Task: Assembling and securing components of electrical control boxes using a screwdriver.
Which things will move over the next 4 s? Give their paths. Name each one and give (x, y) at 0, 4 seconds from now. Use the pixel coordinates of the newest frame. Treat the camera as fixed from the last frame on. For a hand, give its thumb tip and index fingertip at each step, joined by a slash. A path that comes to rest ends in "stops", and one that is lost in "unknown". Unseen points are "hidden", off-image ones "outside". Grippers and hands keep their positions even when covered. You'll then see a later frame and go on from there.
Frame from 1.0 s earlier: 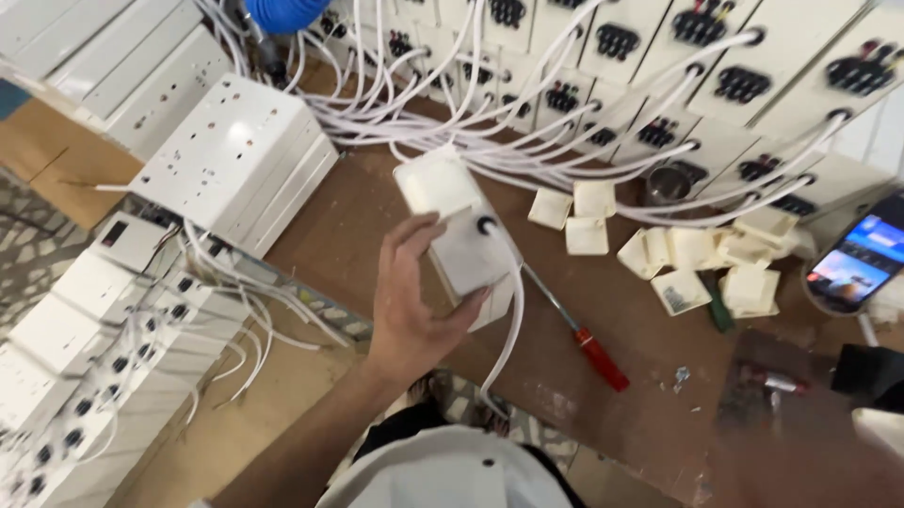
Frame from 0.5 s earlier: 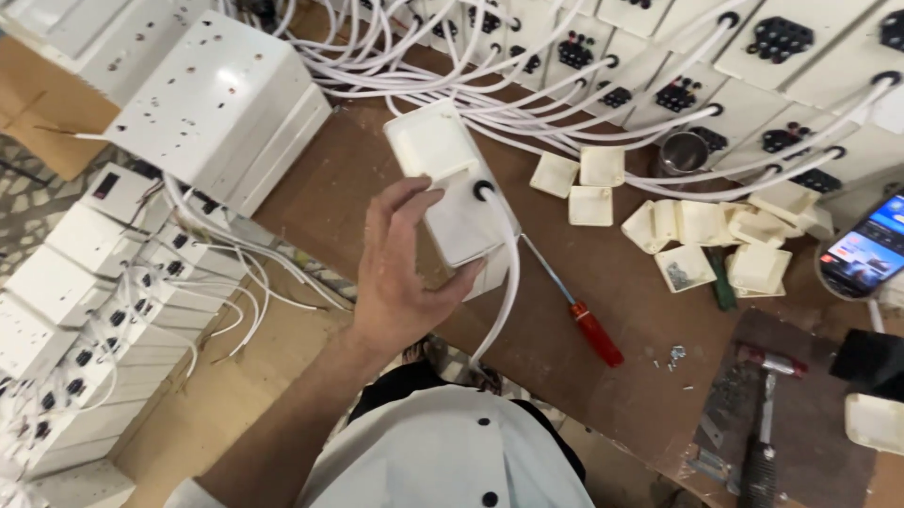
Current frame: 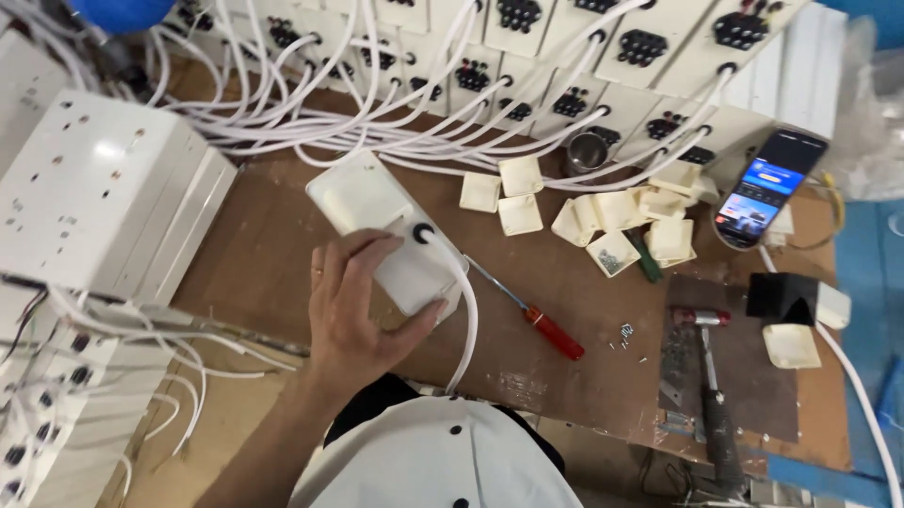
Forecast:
white metal control box with cable: (384, 237) outside
right hand: (784, 501)/(809, 441) outside

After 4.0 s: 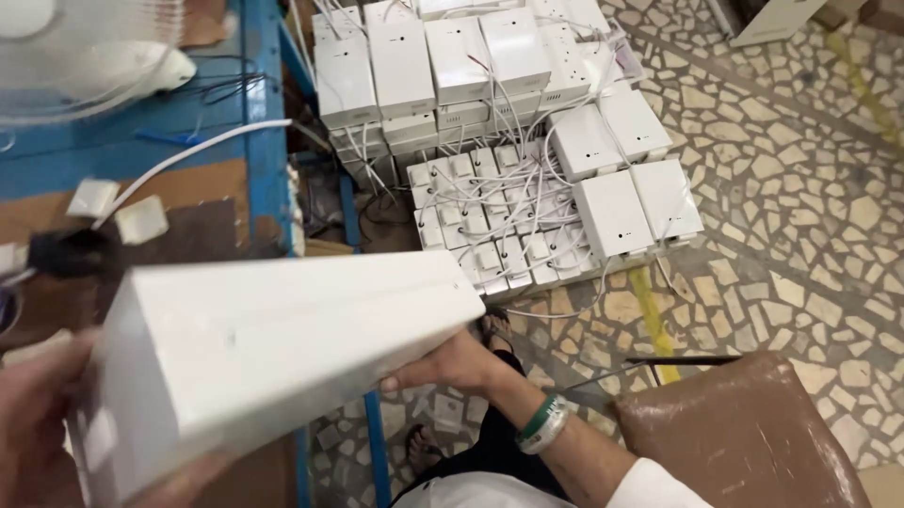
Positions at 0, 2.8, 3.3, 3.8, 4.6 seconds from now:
white metal control box with cable: (275, 353) (500, 187) (500, 187) (500, 187) hidden

